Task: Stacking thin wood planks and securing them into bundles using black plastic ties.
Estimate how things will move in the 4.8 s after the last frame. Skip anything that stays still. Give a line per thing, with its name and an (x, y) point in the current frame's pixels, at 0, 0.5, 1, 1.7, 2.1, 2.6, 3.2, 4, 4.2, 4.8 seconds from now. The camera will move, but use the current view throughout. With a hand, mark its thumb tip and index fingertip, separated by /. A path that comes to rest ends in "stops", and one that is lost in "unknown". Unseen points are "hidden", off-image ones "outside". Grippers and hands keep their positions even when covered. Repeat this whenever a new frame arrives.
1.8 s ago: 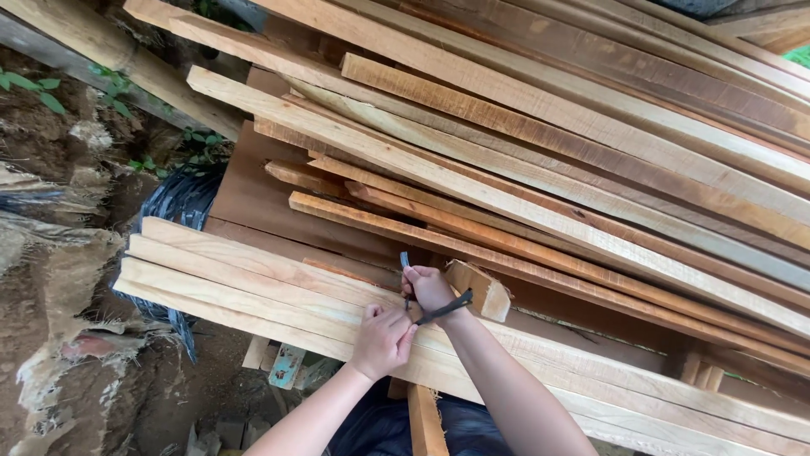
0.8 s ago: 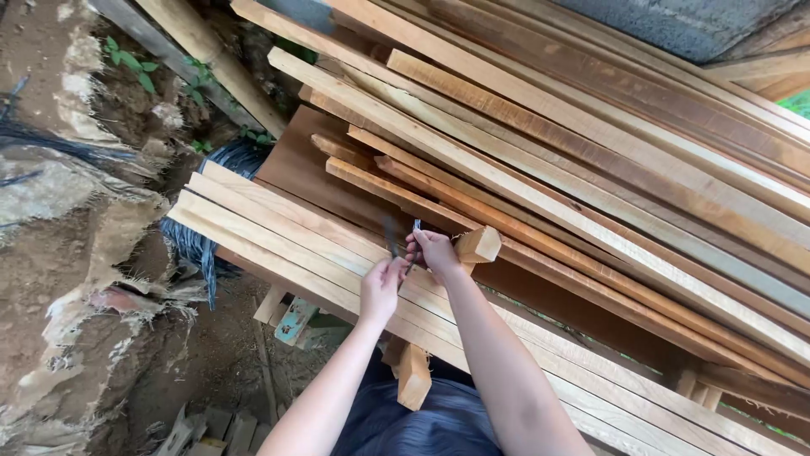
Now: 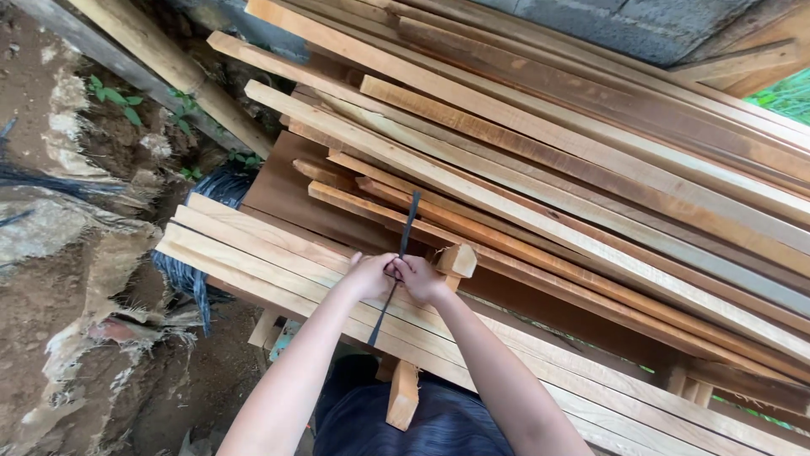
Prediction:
black plastic tie: (397, 270) (397, 271) (397, 270) (399, 271) (398, 272) (394, 278) (393, 273) (395, 276) (399, 277) (390, 289)
left hand: (379, 282)/(396, 270) (383, 276)/(386, 272) (385, 267)/(393, 269) (394, 269)/(392, 268) (395, 270)/(394, 269) (385, 253)/(378, 254) (398, 257)/(386, 265) (399, 273)/(394, 272) (400, 275)/(397, 275) (344, 295)/(282, 305)
right hand: (394, 258)/(392, 276) (398, 258)/(394, 269) (400, 266)/(406, 258) (403, 268)/(403, 268) (403, 279)/(401, 275) (407, 295)/(400, 291) (395, 283)/(398, 267) (399, 243)/(393, 255) (401, 242)/(393, 252) (369, 281)/(388, 275)

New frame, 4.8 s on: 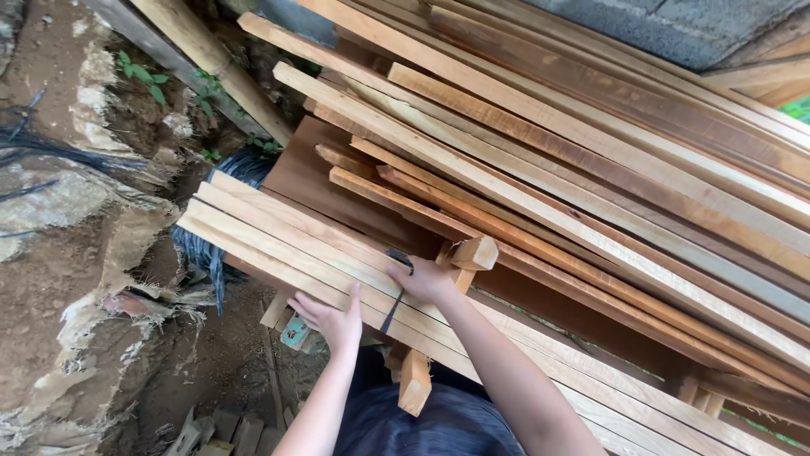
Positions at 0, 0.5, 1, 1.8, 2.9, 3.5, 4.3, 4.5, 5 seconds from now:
black plastic tie: hidden hidden hidden hidden (236, 281) (218, 297) (229, 318) (234, 298) (498, 344)
left hand: (363, 285)/(300, 290) (366, 288)/(354, 296) (244, 295)/(247, 289) (206, 257)/(208, 250) (215, 258)/(218, 255) (221, 257)/(221, 257) (226, 304)/(236, 302) (246, 308)/(254, 303) (386, 363)/(387, 351)
right hand: (388, 272)/(406, 267) (386, 266)/(405, 250) (210, 305)/(216, 292) (251, 252)/(255, 248) (273, 275)/(270, 266) (219, 279)/(220, 275) (239, 343)/(237, 335) (246, 328)/(251, 291) (479, 354)/(474, 337)

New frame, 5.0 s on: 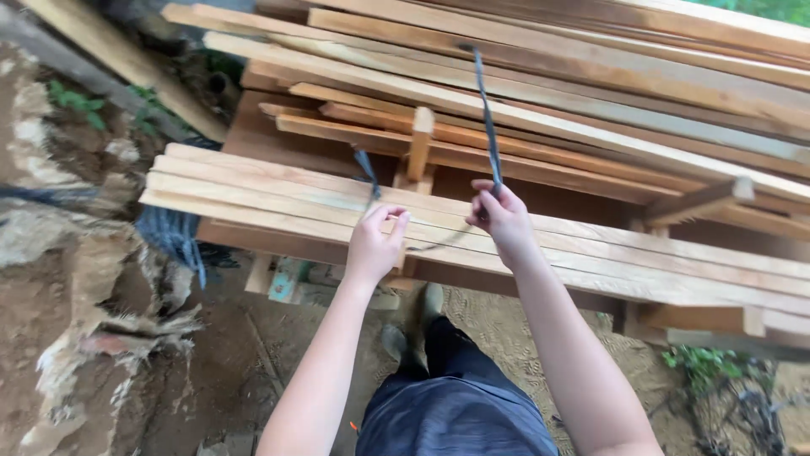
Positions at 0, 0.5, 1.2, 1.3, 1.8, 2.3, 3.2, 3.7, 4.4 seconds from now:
black plastic tie: (495, 180) (619, 279) (635, 270) (638, 276) (630, 283) (638, 289) (634, 290) stops
left hand: (409, 219)/(406, 215) (567, 245)/(555, 227) (609, 243)/(591, 223) (609, 244)/(590, 225) (610, 244)/(594, 225) (618, 233)/(594, 241) (617, 264)/(590, 226) (652, 238)/(597, 244) (642, 245)/(598, 243)
right hand: (482, 194)/(474, 185) (607, 294)/(600, 302) (627, 270)/(610, 293) (625, 268)/(603, 285) (614, 273)/(593, 282) (630, 273)/(603, 289) (625, 280)/(597, 282) (621, 286)/(597, 287) (627, 281)/(596, 283)

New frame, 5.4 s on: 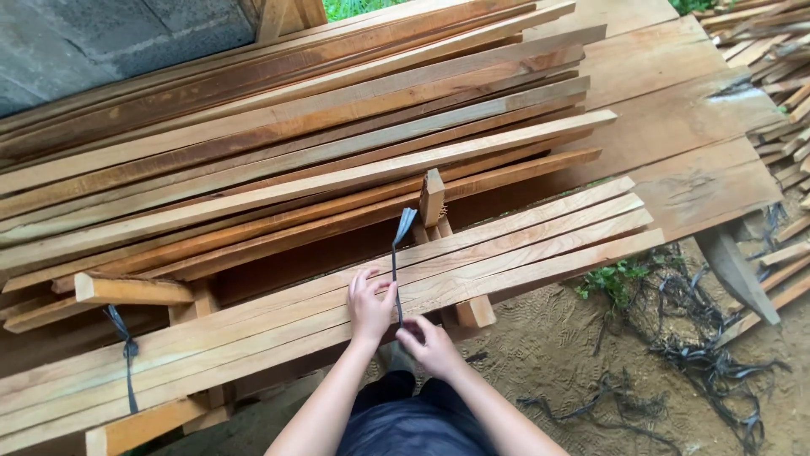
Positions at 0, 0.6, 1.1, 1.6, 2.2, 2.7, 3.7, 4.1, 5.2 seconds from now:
black plastic tie: (397, 301) (426, 349) (416, 334) (410, 297) (403, 259) (394, 242) (396, 250) (395, 244) (393, 253)
left hand: (401, 287)/(397, 290) (402, 373)/(403, 372) (386, 310)/(385, 310) (387, 253)/(373, 271) (396, 265)/(397, 270) (390, 248)/(393, 246) (389, 254)/(390, 254) (379, 241)/(388, 251) (395, 252)/(397, 263)
right hand: (407, 309)/(407, 302) (444, 368)/(438, 368) (420, 339)/(416, 337) (433, 321)/(412, 312) (422, 327)/(408, 325) (422, 332)/(423, 345) (391, 267)/(392, 255) (391, 258)/(391, 261) (401, 252)/(391, 256)

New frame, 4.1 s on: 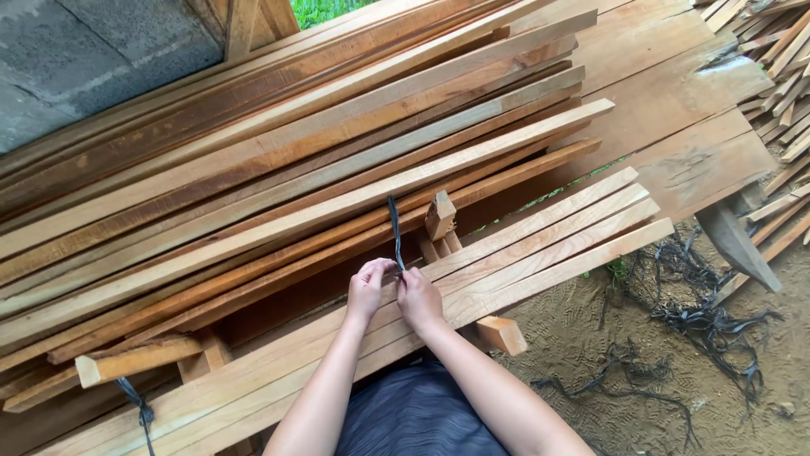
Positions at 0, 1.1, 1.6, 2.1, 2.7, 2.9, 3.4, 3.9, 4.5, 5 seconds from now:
left hand: (383, 262)/(393, 271) (399, 269)/(404, 280) (402, 276)/(406, 275) (399, 270)/(401, 273) (394, 263)/(399, 275) (392, 262)/(398, 272) (396, 260)/(401, 273) (395, 260)/(401, 272) (389, 258)/(398, 271) (387, 254)/(397, 268)
right hand: (399, 280)/(399, 282) (409, 272)/(399, 278) (403, 272)/(412, 269) (410, 279)/(407, 281) (398, 282)/(400, 277) (398, 279)/(401, 273) (398, 281)/(402, 294) (405, 293)/(397, 288) (401, 279)/(394, 273) (398, 275)/(399, 283)

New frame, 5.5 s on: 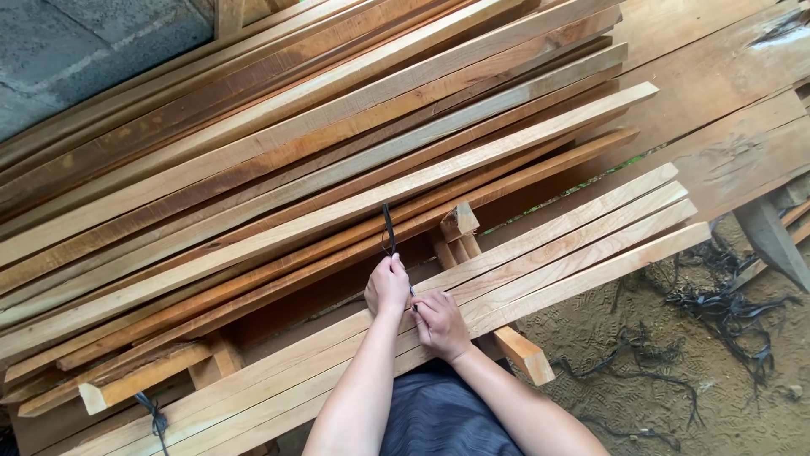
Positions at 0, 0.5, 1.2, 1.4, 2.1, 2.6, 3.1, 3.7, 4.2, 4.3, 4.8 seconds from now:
black plastic tie: (409, 294) (413, 292) (417, 286) (411, 283) (408, 280) (410, 284) (410, 282) (408, 280) (413, 277) (413, 277) (408, 286)
left hand: (394, 258)/(403, 275) (407, 286)/(406, 291) (420, 284)/(422, 287) (414, 273)/(415, 289) (401, 255)/(410, 269) (404, 255)/(413, 270) (412, 274)/(413, 295) (413, 273)/(419, 283) (408, 264)/(416, 277) stops
right hand: (406, 308)/(413, 315) (409, 302)/(416, 313) (408, 301)/(414, 308) (406, 300)/(409, 304) (407, 294)/(408, 303) (405, 302)/(412, 312) (408, 300)/(413, 308) (412, 314)/(406, 301) (405, 284)/(406, 297) (406, 285)/(409, 302) (404, 300)/(408, 304)

